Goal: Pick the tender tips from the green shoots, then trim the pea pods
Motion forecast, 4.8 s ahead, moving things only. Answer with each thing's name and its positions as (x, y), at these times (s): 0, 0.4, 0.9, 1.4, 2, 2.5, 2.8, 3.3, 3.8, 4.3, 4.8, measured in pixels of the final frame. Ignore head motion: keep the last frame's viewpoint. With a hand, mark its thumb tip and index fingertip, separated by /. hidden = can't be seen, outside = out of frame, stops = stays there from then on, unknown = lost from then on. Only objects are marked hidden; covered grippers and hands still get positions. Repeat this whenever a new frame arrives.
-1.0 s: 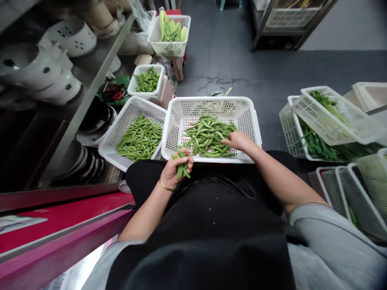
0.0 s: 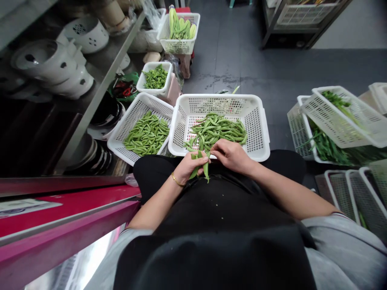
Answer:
handful of green pea pods: (195, 168) (183, 159) (199, 169) (176, 159) (182, 163) (188, 165) (185, 166) (198, 169) (194, 174) (187, 163) (193, 172)
green pea pod: (206, 168) (197, 154) (210, 162) (184, 156) hidden hidden hidden hidden hidden hidden hidden
green pea pod: hidden hidden hidden hidden hidden hidden hidden (210, 160) (204, 168) (193, 158) (204, 161)
left hand: (211, 158)/(210, 162) (193, 147)/(187, 150) (210, 173)/(207, 171) (185, 146)/(185, 151) (193, 153)/(194, 154) (202, 153)/(198, 158) (196, 153)/(194, 158) (214, 157)/(215, 159) (211, 164)/(204, 167) (196, 148)/(190, 152) (202, 157)/(199, 160)
right hand: (211, 152)/(212, 154) (237, 147)/(237, 150) (215, 152)/(216, 159) (227, 165)/(226, 170) (219, 135)/(220, 138) (218, 144)/(222, 140) (226, 138)/(227, 140) (219, 174)/(216, 172) (212, 156)/(211, 158) (227, 162)/(227, 163) (209, 163)/(212, 168)

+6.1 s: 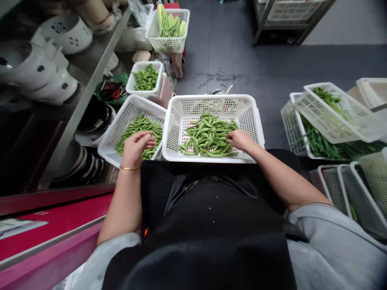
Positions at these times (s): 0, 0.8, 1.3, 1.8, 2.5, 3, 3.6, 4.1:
green pea pod: hidden (208, 181) (197, 163) (203, 169) (179, 166) hidden hidden hidden
left hand: (151, 136)/(152, 134) (207, 173)/(206, 176) (192, 161)/(190, 161) (208, 174)/(205, 178) (182, 155)/(180, 161) (199, 154)/(203, 156) (195, 155)/(199, 158) (193, 162)/(193, 160)
right hand: (228, 140)/(228, 141) (209, 165)/(208, 165) (231, 162)/(230, 155) (206, 167)/(206, 170) (207, 144)/(206, 145) (208, 172)/(203, 170) (215, 159)/(213, 161) (202, 170)/(206, 175)

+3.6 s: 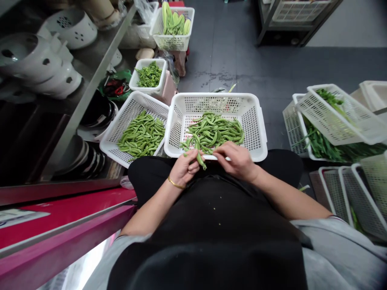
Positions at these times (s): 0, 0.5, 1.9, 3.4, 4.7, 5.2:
green pea pod: hidden hidden (196, 161) (187, 176) hidden hidden
left hand: (199, 150)/(202, 154) (197, 158)/(197, 155) (201, 150)/(207, 157) (198, 161)/(202, 170) (192, 149)/(195, 149) (208, 139)/(207, 141)
right hand: (219, 155)/(217, 156) (205, 166)/(209, 171) (214, 146)/(212, 144) (201, 163)/(202, 167) (211, 142)/(214, 141) (213, 146)/(215, 147)

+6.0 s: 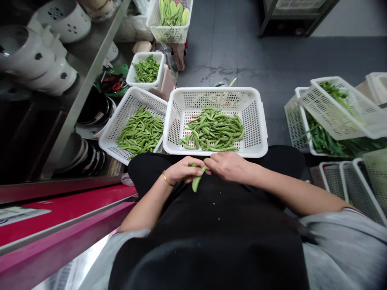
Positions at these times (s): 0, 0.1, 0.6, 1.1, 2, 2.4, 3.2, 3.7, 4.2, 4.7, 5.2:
green pea pod: (198, 180) (191, 177) (179, 161) (194, 169) hidden hidden hidden hidden hidden hidden hidden
green pea pod: hidden hidden hidden hidden hidden (203, 155) (205, 170) (200, 177) (147, 152) hidden hidden
left hand: (202, 173)/(208, 174) (207, 167)/(207, 174) (184, 147)/(188, 155) (206, 169)/(204, 166) (197, 149)/(200, 151) (196, 147)/(196, 151) (208, 161)/(208, 165) (207, 172)/(207, 175) (143, 140)/(152, 143) (186, 147)/(182, 151) (207, 152)/(207, 153)
right hand: (213, 168)/(209, 165) (209, 168)/(208, 168) (224, 177)/(223, 172) (204, 164)/(206, 168) (226, 129)/(227, 131) (209, 162)/(207, 159) (214, 170)/(215, 177) (214, 169)/(215, 171) (217, 178)/(218, 181) (206, 141)/(209, 139) (210, 149)/(202, 146)

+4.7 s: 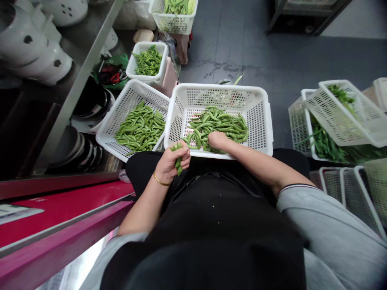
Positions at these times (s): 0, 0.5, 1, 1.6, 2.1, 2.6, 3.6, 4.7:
green pea pod: hidden (208, 154) (202, 157) (202, 163) (209, 174) (193, 162) hidden hidden
left hand: (188, 149)/(184, 153) (211, 155)/(210, 156) (203, 152)/(197, 154) (208, 167)/(203, 167) (206, 167)/(202, 169) (193, 155)/(189, 157) (206, 153)/(204, 152) (211, 174)/(212, 169)
right hand: (208, 141)/(211, 139) (214, 152)/(206, 148) (224, 159)/(223, 160) (214, 156)/(215, 162) (217, 170)/(217, 172) (220, 170)/(219, 173) (211, 164)/(216, 163) (214, 159)/(214, 167)

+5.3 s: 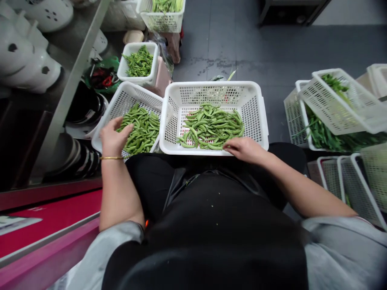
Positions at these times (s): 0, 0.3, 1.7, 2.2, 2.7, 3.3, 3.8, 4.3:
green pea pod: hidden hidden (205, 172) (172, 157) hidden hidden hidden hidden
green pea pod: hidden hidden hidden hidden hidden (198, 173) (190, 153) (208, 165)
left hand: (135, 126)/(124, 119) (194, 144)/(194, 140) (207, 178)/(210, 176) (173, 146)/(175, 155) (196, 150)/(198, 152) (201, 163)/(203, 170) (189, 148)/(191, 151) (204, 169)/(202, 167)
right hand: (224, 151)/(221, 151) (212, 137)/(212, 139) (206, 171)/(208, 174) (235, 173)/(235, 169) (216, 135)/(218, 136) (204, 155)/(206, 158) (223, 145)/(226, 149) (210, 162)/(211, 166)

